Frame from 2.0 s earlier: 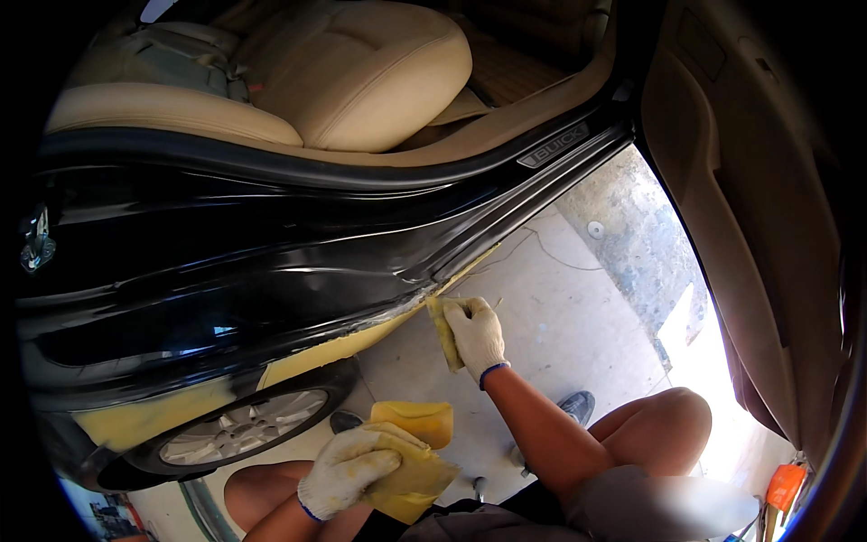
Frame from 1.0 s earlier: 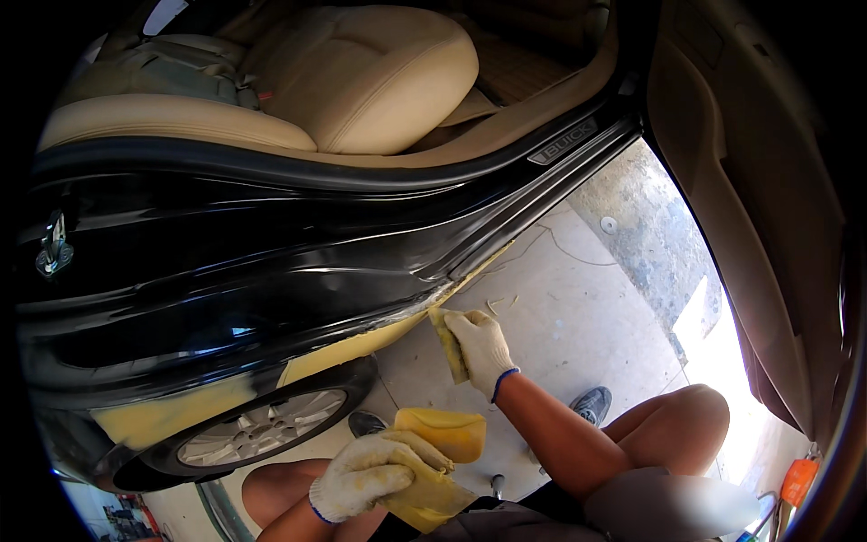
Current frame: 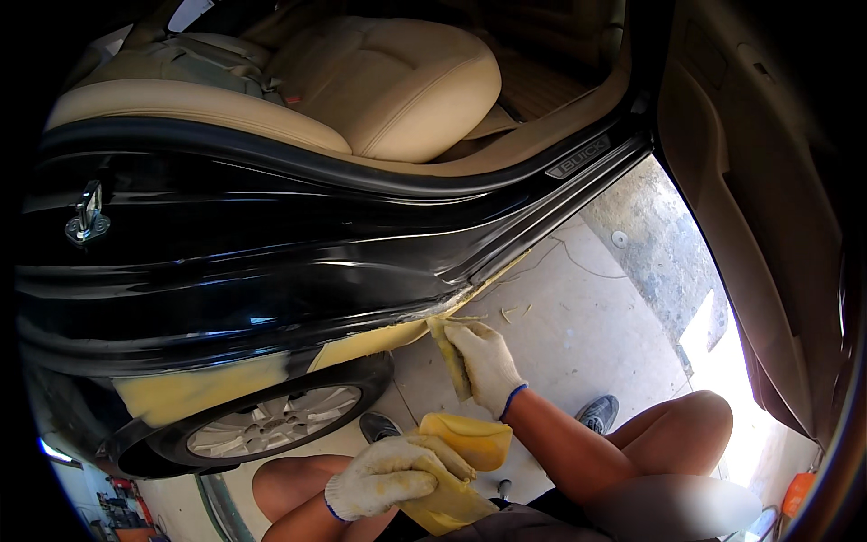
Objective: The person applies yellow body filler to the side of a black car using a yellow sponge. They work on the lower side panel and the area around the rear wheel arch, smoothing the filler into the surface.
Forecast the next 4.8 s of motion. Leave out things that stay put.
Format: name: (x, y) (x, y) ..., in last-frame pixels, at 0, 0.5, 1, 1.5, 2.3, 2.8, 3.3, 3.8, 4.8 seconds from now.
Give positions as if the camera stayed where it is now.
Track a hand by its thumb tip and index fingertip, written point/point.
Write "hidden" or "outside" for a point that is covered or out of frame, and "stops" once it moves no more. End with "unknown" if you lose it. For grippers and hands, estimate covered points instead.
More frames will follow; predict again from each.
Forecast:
small metal scraper: (450, 356) (437, 362) (426, 366) (410, 370) (478, 398) (500, 406) stops
small yellow flexible spreader: (469, 440) (469, 448) (467, 461) (467, 469) (439, 416) (438, 440) (425, 467) (369, 483) (369, 478)
wide filler-coated putty blade: (447, 499) (442, 507) (439, 522) (437, 530) (419, 471) (424, 481) (406, 502) (350, 509) (353, 507)
left hand: (430, 488)/(451, 490) (428, 498)/(450, 499) (421, 513)/(443, 515) (418, 522)/(441, 523) (376, 429)/(417, 423) (384, 451)/(421, 456) (378, 477)/(410, 481) (320, 483)/(352, 495) (319, 478)/(349, 489)
right hand: (454, 328)/(443, 335) (437, 333)/(430, 337) (428, 333)/(418, 336) (415, 332)/(406, 337) (468, 405)/(470, 396) (460, 514)/(450, 503) outside/(437, 523) outside outside/(496, 530)

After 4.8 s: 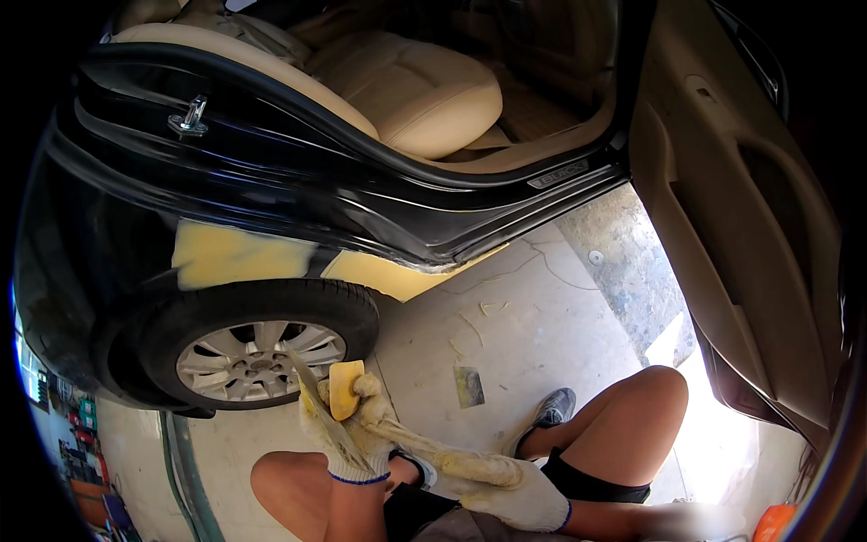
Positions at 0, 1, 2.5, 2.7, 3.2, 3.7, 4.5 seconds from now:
small yellow flexible spreader: (345, 389) (391, 392) (380, 378) (393, 358) (437, 342) (493, 302) (505, 281)
wide filler-coated putty blade: (325, 416) (373, 415) (359, 406) (376, 400) (431, 399) (418, 396) (405, 403)
left hand: (302, 385)/(326, 393) (350, 392)/(395, 396) (336, 369)/(365, 372) (348, 361)/(381, 361) (412, 369)/(430, 363) (401, 356)/(423, 348) (385, 368)/(413, 369)
right hand: (464, 499)/(452, 464) (423, 488)/(403, 436) (496, 289)/(496, 266) (500, 295)/(510, 277) (475, 353)/(451, 345) (498, 306)/(497, 298) (507, 285)/(510, 283)

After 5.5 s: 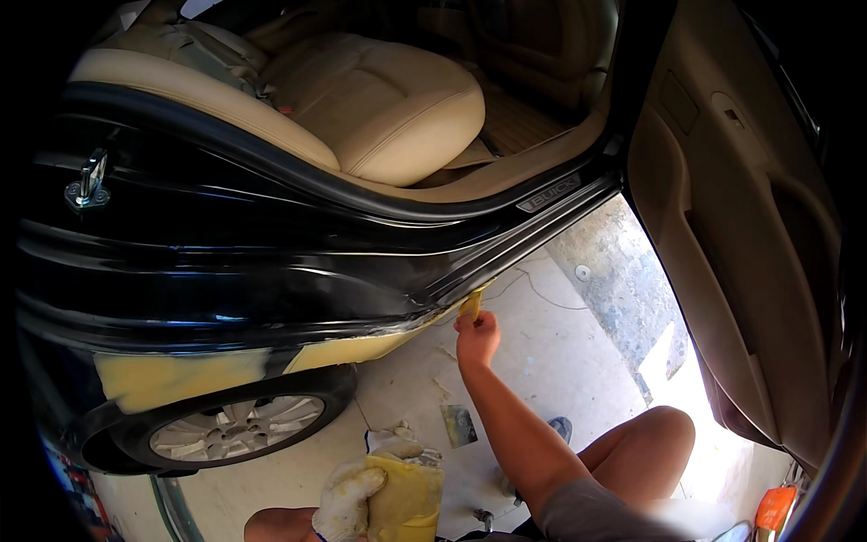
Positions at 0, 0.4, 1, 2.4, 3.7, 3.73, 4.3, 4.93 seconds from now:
small yellow flexible spreader: (471, 305) (458, 312) (443, 322) (436, 396) (431, 341) (432, 339) (400, 339) (404, 416)
wide filler-coated putty blade: (404, 497) (406, 499) (409, 503) (311, 439) (335, 456) (336, 457) (340, 458) (340, 445)
left hand: (378, 474)/(411, 464) (378, 477)/(409, 469) (381, 482)/(411, 474) (272, 453)/(278, 429) (288, 463)/(292, 440) (288, 463)/(292, 440) (293, 463)/(298, 441) (299, 445)/(310, 432)
right hand: (466, 314)/(467, 319) (452, 321)/(457, 323) (438, 339)/(444, 333) (445, 400)/(442, 391) (433, 350)/(438, 345) (434, 348)/(440, 344) (399, 359)/(402, 349) (431, 426)/(410, 413)

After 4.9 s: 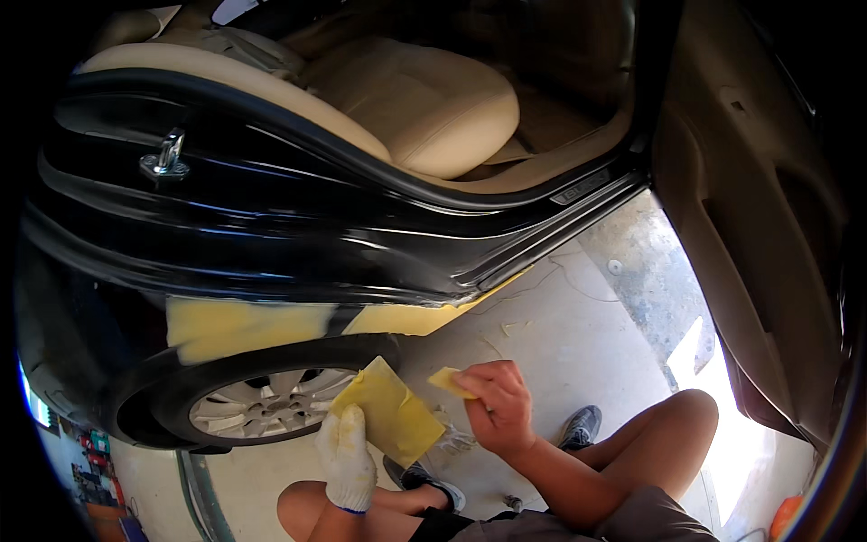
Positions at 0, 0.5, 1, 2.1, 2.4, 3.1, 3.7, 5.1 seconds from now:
small yellow flexible spreader: (451, 382) hidden hidden (443, 315) (438, 338) (433, 377) (424, 408) (450, 430)
wide filler-coated putty blade: (389, 412) hidden hidden (383, 438) (384, 438) (424, 425) (403, 446) (422, 461)
right hand: (475, 394)/(458, 378) (472, 446)/(474, 434) (516, 397)/(519, 389) (441, 330)/(448, 317) (446, 349)/(446, 338) (436, 393)/(426, 385) (517, 306)/(529, 276) (503, 320)/(506, 285)

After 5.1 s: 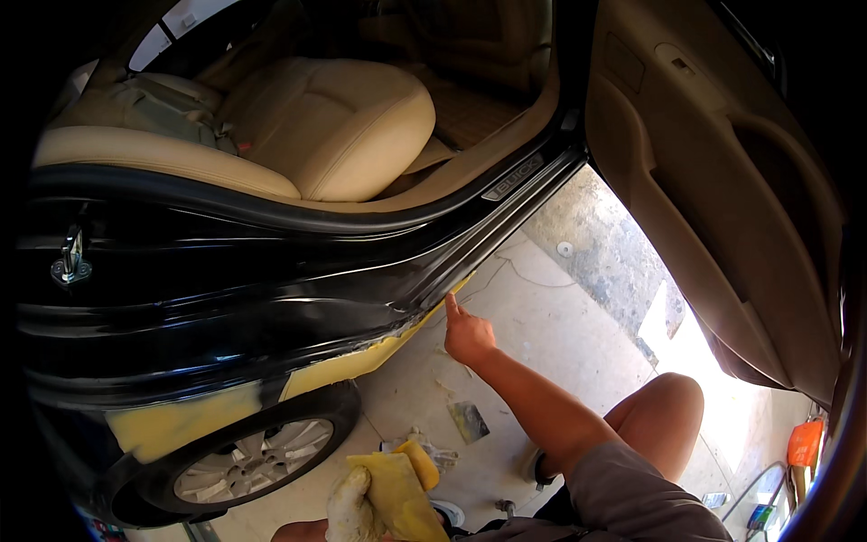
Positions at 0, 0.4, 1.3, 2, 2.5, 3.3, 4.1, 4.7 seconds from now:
small yellow flexible spreader: (419, 462) (419, 466) (422, 471) (395, 469) (368, 476) (355, 488) (365, 495) (366, 499)
wide filler-coated putty blade: (398, 497) (398, 499) (399, 504) (376, 505) (361, 510) (351, 518) (361, 524) (359, 527)
left hand: (350, 471)/(369, 458) (351, 474)/(369, 459) (352, 480)/(370, 465) (324, 482)/(345, 467) (309, 485)/(337, 466) (294, 493)/(324, 474) (294, 498)/(327, 480) (297, 505)/(330, 482)
right hand: (456, 333)/(452, 295) (441, 347)/(436, 309) (402, 360)/(404, 331) (373, 388)/(375, 343) (442, 362)/(433, 334) (364, 383)/(400, 346) (334, 411)/(356, 369) (345, 408)/(364, 361)

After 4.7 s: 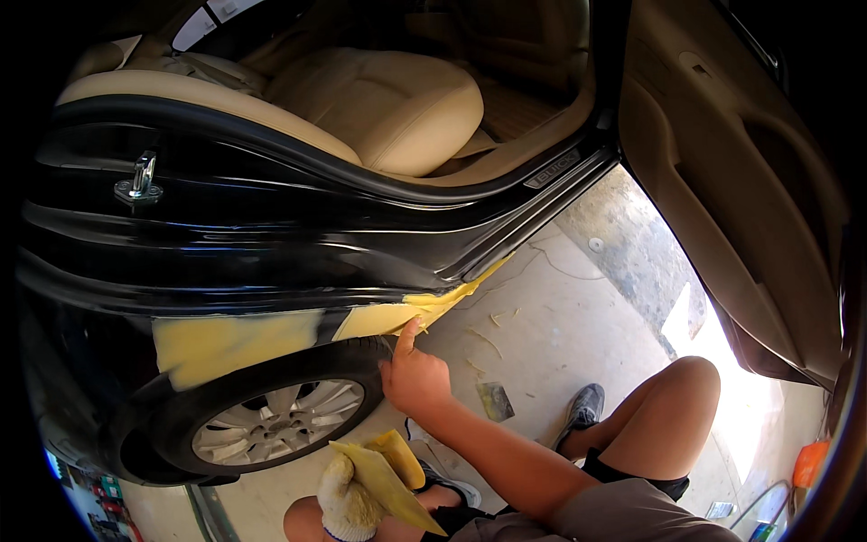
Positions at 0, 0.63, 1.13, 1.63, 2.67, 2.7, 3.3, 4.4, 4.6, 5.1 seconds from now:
small yellow flexible spreader: (397, 457) (415, 458) (414, 467) (420, 464) (309, 442) (300, 442) (355, 432) (416, 414) (433, 404) (510, 290)
wide filler-coated putty blade: (386, 485) (398, 486) (394, 493) (400, 492) (324, 480) (319, 480) (363, 469) (403, 462) (419, 459) (405, 465)
left hand: (326, 457)/(362, 438) (336, 464)/(367, 447) (344, 470)/(385, 452) (349, 466)/(389, 451) (278, 448)/(312, 432) (273, 450)/(305, 435) (310, 432)/(351, 429) (358, 433)/(382, 422) (381, 428)/(403, 420) (363, 425)/(394, 415)
right hand: (384, 368)/(408, 323) (411, 347)/(408, 324) (383, 376)/(408, 317) (352, 382)/(365, 334) (415, 427)/(391, 426) (417, 439)/(390, 436) (427, 485)/(403, 472) (440, 418)/(420, 410) (440, 410)/(424, 412) (512, 295)/(511, 287)

